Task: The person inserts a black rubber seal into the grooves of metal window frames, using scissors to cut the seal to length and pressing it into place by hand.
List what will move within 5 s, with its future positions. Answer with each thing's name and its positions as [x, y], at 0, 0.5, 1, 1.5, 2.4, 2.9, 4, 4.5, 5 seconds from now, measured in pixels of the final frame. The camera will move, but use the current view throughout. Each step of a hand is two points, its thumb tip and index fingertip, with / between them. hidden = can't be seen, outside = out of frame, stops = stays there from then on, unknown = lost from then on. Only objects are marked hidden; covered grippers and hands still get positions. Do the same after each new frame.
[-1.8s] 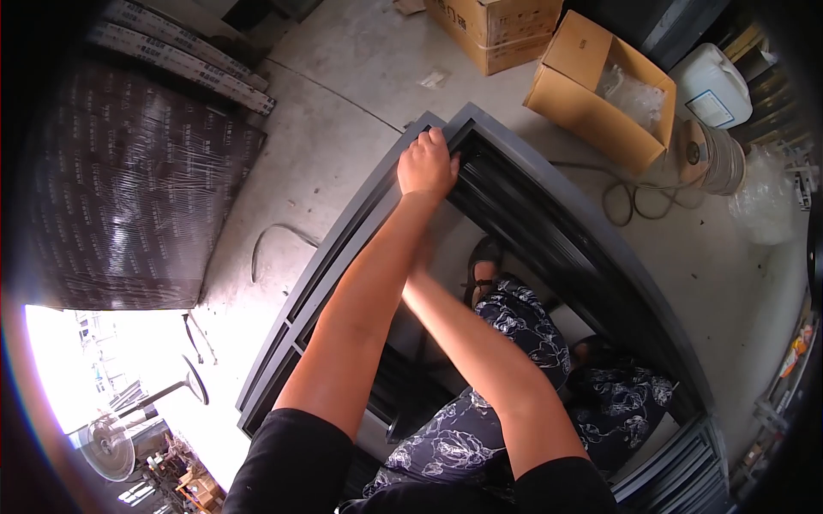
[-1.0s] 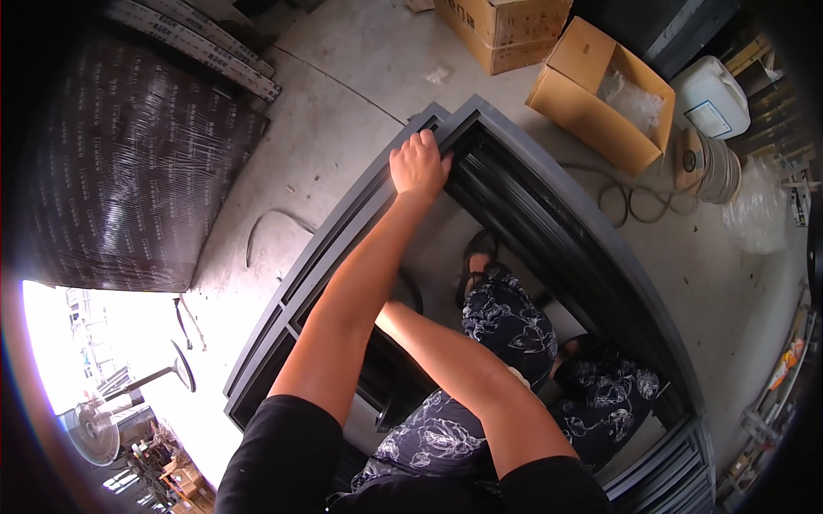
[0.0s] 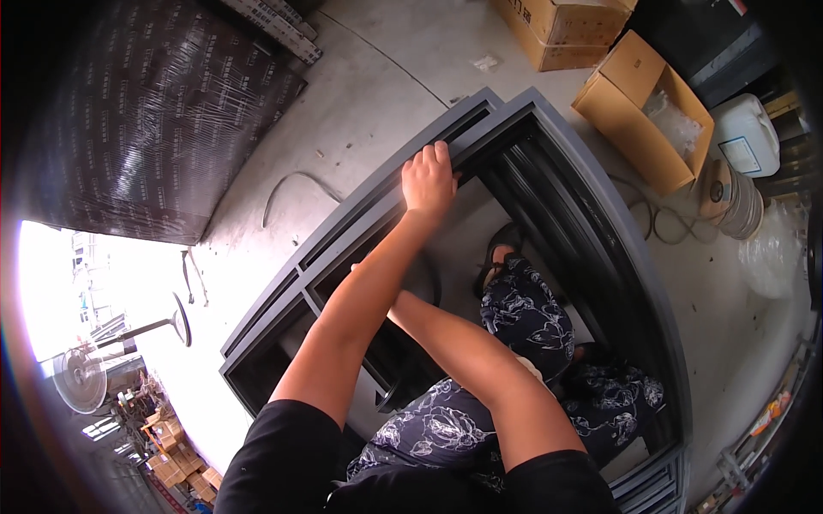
black rubber seal strip: [460, 171] [449, 190] [423, 205] [404, 222] [394, 231] [388, 236] [368, 254] [370, 252] [376, 252]
left hand: [454, 174]/[437, 142] [442, 195]/[424, 168] [416, 212]/[399, 184] [393, 234]/[377, 206] [377, 246]/[362, 224] [348, 257]/[329, 231] [335, 285]/[319, 259] [342, 286]/[318, 258] [344, 287]/[318, 258]
right hand: [351, 271]/[342, 273] [357, 271]/[349, 270] [356, 271]/[349, 269] [361, 265]/[355, 268] [358, 272]/[359, 280] [401, 235]/[402, 239] [353, 269]/[359, 269] [347, 268]/[364, 262] [367, 259]/[374, 258]

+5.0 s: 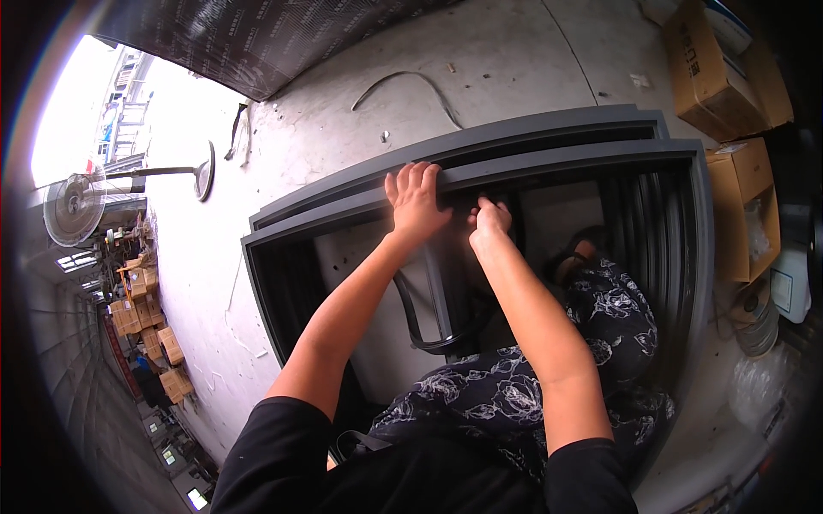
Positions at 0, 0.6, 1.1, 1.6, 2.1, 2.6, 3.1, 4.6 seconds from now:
black rubber seal strip: [495, 190] [495, 190] [494, 188] [503, 188] [511, 187] [548, 179] [553, 171] [573, 176]
left hand: [446, 209]/[436, 167] [453, 213]/[435, 165] [447, 202]/[432, 168] [444, 200]/[435, 175] [453, 191]/[446, 162] [475, 182]/[468, 152] [468, 177]/[465, 150] [486, 169]/[492, 141]
right hand: [478, 192]/[485, 195] [479, 195]/[478, 193] [482, 195]/[476, 197] [477, 195]/[475, 198] [489, 192]/[486, 198] [601, 265]/[593, 265] [599, 266]/[592, 268] [589, 249]/[582, 252]

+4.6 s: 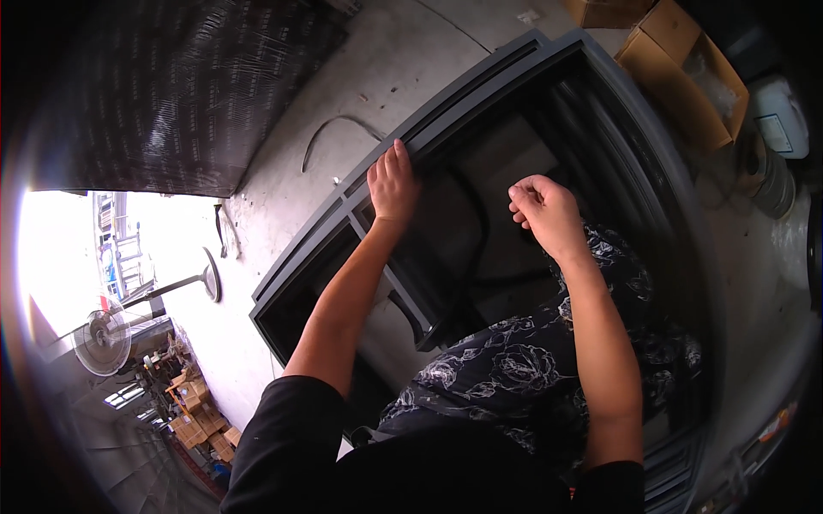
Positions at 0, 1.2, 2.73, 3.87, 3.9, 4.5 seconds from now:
black rubber seal strip: [460, 132] [441, 140] hidden hidden hidden hidden
black rubber seal strip: hidden hidden [600, 283] [638, 455] [637, 457] [648, 452]
orange-handled scissors: hidden hidden hidden [564, 482] [565, 481] [596, 493]
left hand: [408, 168]/[397, 142] [365, 193]/[361, 160] [364, 170]/[334, 158] [633, 465]/[635, 448] [633, 468]/[635, 449] [649, 460]/[647, 449]
right hand: [512, 188]/[512, 195] [526, 193]/[527, 200] [618, 285]/[619, 287] [561, 481]/[565, 488] [560, 479]/[564, 486] [599, 490]/[607, 485]

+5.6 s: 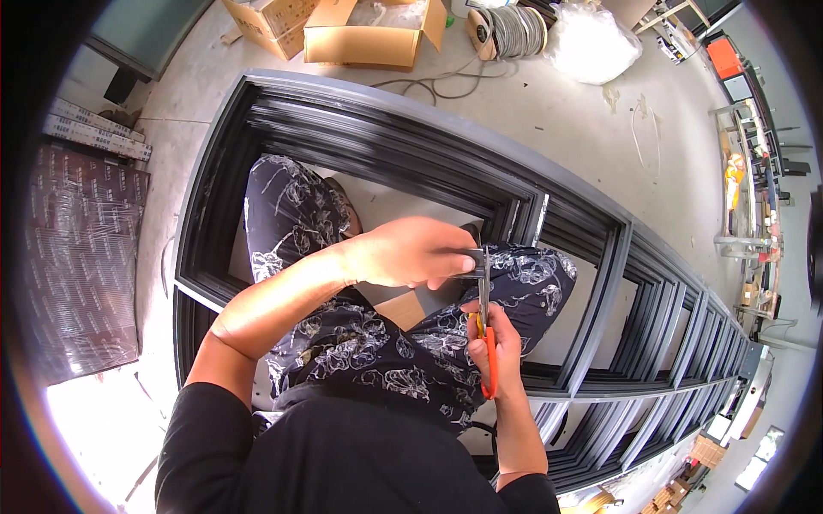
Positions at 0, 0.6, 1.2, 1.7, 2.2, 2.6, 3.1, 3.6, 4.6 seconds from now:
black rubber seal strip: [471, 260] [465, 257] [454, 273] [447, 282] [445, 232] [455, 221] [453, 223] [425, 194] [429, 209]
orange-handled scissors: [486, 321] [484, 322] [529, 338] [533, 337] [528, 325] [514, 307] [510, 310] [530, 282] [457, 208]
left hand: [469, 264]/[470, 269] [463, 264]/[464, 262] [457, 283]/[441, 282] [445, 292]/[434, 286] [449, 245]/[455, 245] [463, 235]/[464, 226] [458, 235]/[467, 240] [440, 171]/[456, 182] [442, 302]/[444, 303]
right hand: [460, 339]/[467, 311] [457, 331]/[464, 321] [512, 375]/[528, 343] [517, 371]/[533, 340] [501, 349]/[521, 325] [481, 334]/[511, 300] [476, 331]/[506, 304] [494, 292]/[511, 275] [432, 212]/[444, 205]

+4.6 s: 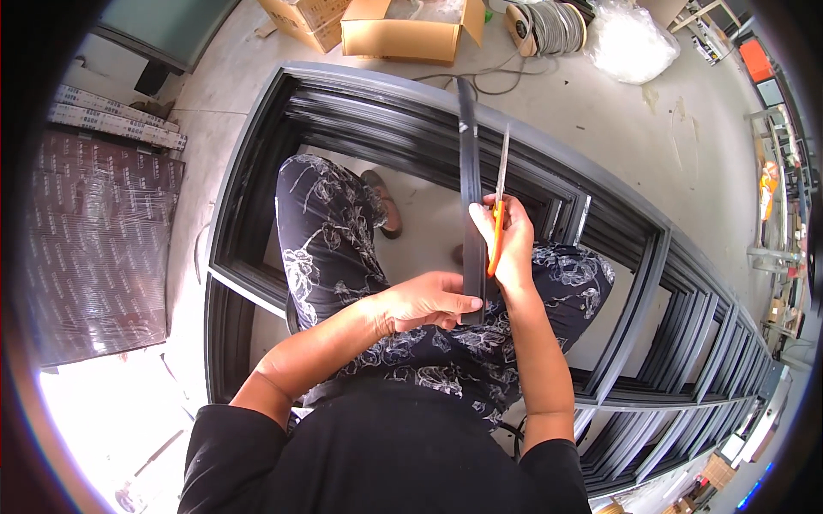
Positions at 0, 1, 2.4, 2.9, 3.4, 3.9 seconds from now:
black rubber seal strip: [471, 206] [427, 172] [447, 196] [458, 202] [476, 209] [478, 210]
orange-handled scissors: [499, 206] [500, 337] [501, 347] [506, 344] [506, 351] [506, 354]
left hand: [480, 301]/[482, 302] [468, 249]/[474, 240] [435, 294]/[440, 281] [436, 300]/[425, 296] [444, 301]/[435, 296] [442, 291]/[441, 293]
right hand: [473, 209]/[486, 202] [481, 351]/[484, 339] [486, 374]/[495, 353] [492, 369]/[502, 353] [489, 375]/[508, 361] [486, 379]/[506, 362]

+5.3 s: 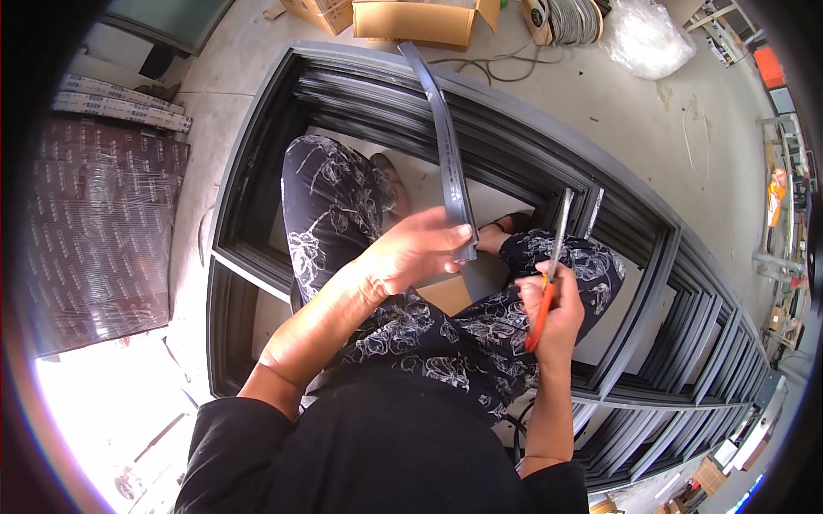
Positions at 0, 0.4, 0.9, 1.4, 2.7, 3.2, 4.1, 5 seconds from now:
black rubber seal strip: [449, 154] [486, 169] [651, 268] [673, 258] [624, 301] [635, 286] stops
orange-handled scissors: [549, 280] [602, 377] [590, 405] [603, 400] hidden hidden hidden hidden
left hand: [466, 225]/[474, 225] [495, 202]/[502, 200] [629, 280]/[626, 275] [665, 269]/[678, 268] [633, 292]/[634, 301] [633, 287]/[630, 301] [636, 293]/[636, 301] [638, 286]/[637, 297]
right hand: [526, 283]/[541, 269] [616, 361]/[607, 364] [595, 402]/[596, 407] [606, 402]/[614, 403] [649, 264]/[654, 266] [659, 243]/[673, 249] [651, 249]/[662, 259] [654, 251]/[662, 261]

